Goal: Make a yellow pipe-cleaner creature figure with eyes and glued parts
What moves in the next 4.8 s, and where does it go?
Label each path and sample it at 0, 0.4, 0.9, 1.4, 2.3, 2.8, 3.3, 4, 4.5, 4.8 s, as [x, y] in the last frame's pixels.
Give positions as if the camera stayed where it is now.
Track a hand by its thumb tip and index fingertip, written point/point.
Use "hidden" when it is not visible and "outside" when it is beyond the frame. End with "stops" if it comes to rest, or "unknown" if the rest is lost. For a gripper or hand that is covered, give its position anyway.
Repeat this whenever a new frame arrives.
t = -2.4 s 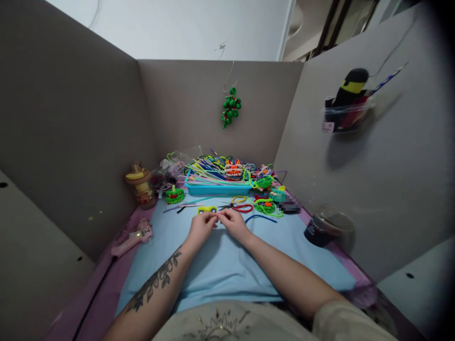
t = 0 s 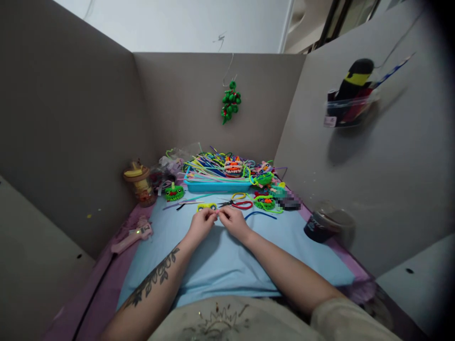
short pink pipe cleaner piece: [217, 212] [216, 213] [216, 211] [217, 213] [217, 215] [216, 219] [215, 222] stops
left hand: [217, 214]/[218, 217] [217, 214]/[216, 220] [217, 213]/[216, 217] [219, 214]/[216, 219] [220, 214]/[216, 223] [217, 219]/[214, 226] [215, 223]/[213, 229] [215, 226]/[212, 231] [215, 228]/[212, 232] [216, 224]/[212, 230]
right hand: [220, 213]/[217, 216] [218, 216]/[218, 220] [219, 216]/[215, 215] [219, 216]/[214, 212] [220, 215]/[216, 216] [217, 222]/[217, 225] [216, 227]/[215, 230] [216, 228]/[220, 235] [216, 229]/[220, 236] [216, 227]/[217, 232]

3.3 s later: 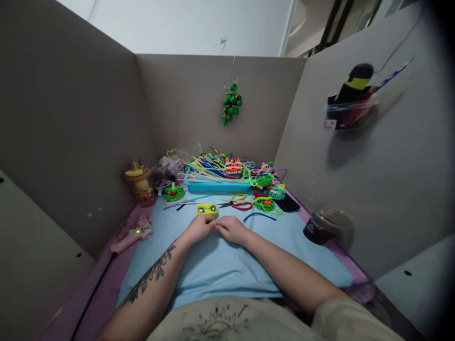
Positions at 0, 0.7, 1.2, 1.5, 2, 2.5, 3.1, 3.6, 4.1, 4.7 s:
short pink pipe cleaner piece: [215, 223] [215, 225] [215, 226] [217, 224] [214, 221] [214, 223] [216, 223] [216, 215] [217, 214] [210, 210]
left hand: [214, 224]/[212, 229] [215, 226]/[212, 231] [215, 229]/[212, 232] [216, 224]/[212, 230] [215, 220]/[212, 228] [216, 223]/[210, 231] [218, 223]/[210, 229] [217, 214]/[212, 222] [218, 214]/[216, 221] [209, 212]/[206, 217]
right hand: [216, 227]/[215, 231] [216, 229]/[220, 235] [216, 230]/[220, 236] [216, 228]/[217, 232] [215, 226]/[213, 226] [215, 226]/[212, 229] [215, 226]/[212, 229] [216, 218]/[213, 216] [218, 215]/[216, 215] [217, 218]/[215, 209]

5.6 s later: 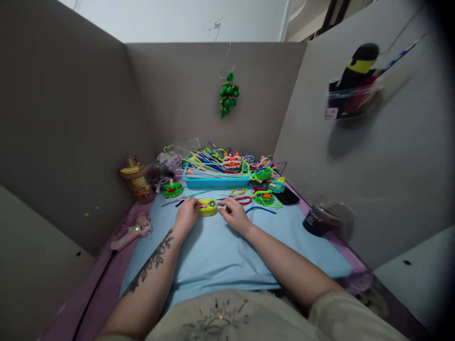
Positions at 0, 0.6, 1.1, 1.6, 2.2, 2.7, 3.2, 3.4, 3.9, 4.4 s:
short pink pipe cleaner piece: [209, 205] [209, 201] [209, 201] [213, 205] [216, 211] [216, 210] [212, 207] [210, 208] [216, 208] [215, 210]
left hand: [199, 205]/[200, 207] [195, 203]/[198, 198] [196, 201]/[193, 193] [209, 206]/[208, 200] [215, 214]/[219, 216] [217, 214]/[219, 218] [214, 207]/[216, 210] [213, 206]/[215, 210] [214, 209]/[216, 208] [213, 211]/[216, 208]
right hand: [220, 209]/[217, 206] [227, 202]/[223, 202] [225, 203]/[222, 202] [219, 208]/[216, 208] [218, 211]/[214, 212] [218, 210]/[216, 211] [218, 214]/[209, 208] [215, 215]/[208, 209] [218, 210]/[216, 210] [216, 212]/[215, 215]

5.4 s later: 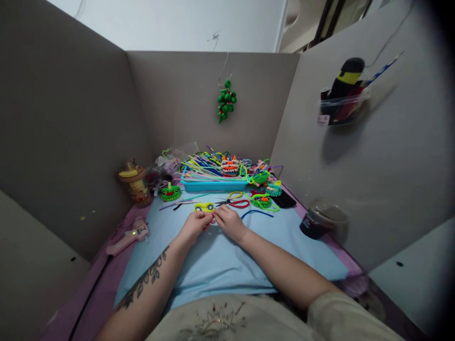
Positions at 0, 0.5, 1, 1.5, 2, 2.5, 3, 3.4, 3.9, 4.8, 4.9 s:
left hand: [216, 214]/[215, 221] [214, 213]/[212, 220] [213, 213]/[212, 217] [213, 215]/[214, 218] [215, 211]/[217, 212] [210, 209]/[210, 210] [215, 214]/[214, 217] [214, 212]/[216, 216] [215, 213]/[215, 211] stops

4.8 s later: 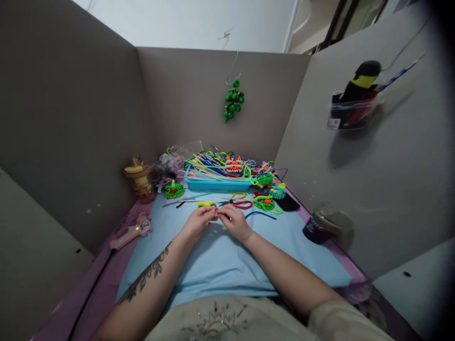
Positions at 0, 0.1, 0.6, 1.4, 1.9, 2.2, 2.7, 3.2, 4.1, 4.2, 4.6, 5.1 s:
left hand: [217, 210]/[217, 209] [217, 210]/[217, 210] [217, 212]/[215, 214] [217, 212]/[219, 207] [218, 217]/[219, 205] [217, 217]/[218, 206] [218, 219]/[219, 210] [217, 213]/[217, 209] [220, 216]/[217, 213] [219, 213]/[218, 211] [217, 212]/[218, 207] [206, 199]/[210, 202]

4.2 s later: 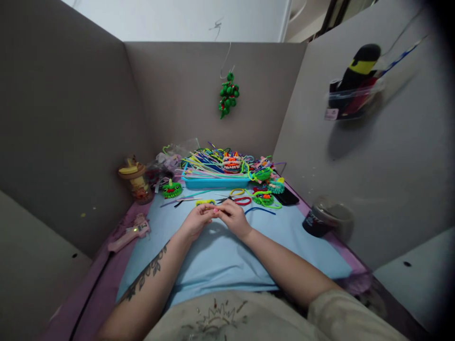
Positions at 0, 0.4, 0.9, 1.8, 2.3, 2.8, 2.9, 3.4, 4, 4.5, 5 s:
pink hot glue gun: [132, 233] [132, 233] [132, 233] [135, 214] [209, 230] [212, 232] [212, 232] [213, 233] stops
left hand: [217, 211]/[216, 209] [215, 211]/[215, 205] [203, 198]/[207, 200] [135, 225]/[136, 220] [201, 243]/[205, 222] [203, 245]/[209, 230] [203, 244]/[209, 231] [203, 245]/[209, 234] [204, 245]/[210, 235] [204, 246]/[211, 236] [205, 247]/[211, 231]
right hand: [216, 213]/[213, 211] [217, 215]/[214, 208] [217, 213]/[216, 210] [218, 209]/[218, 208] [224, 205]/[223, 205] [219, 208]/[218, 210] [218, 209]/[218, 210] [218, 208]/[218, 209] [218, 208]/[218, 209] stops

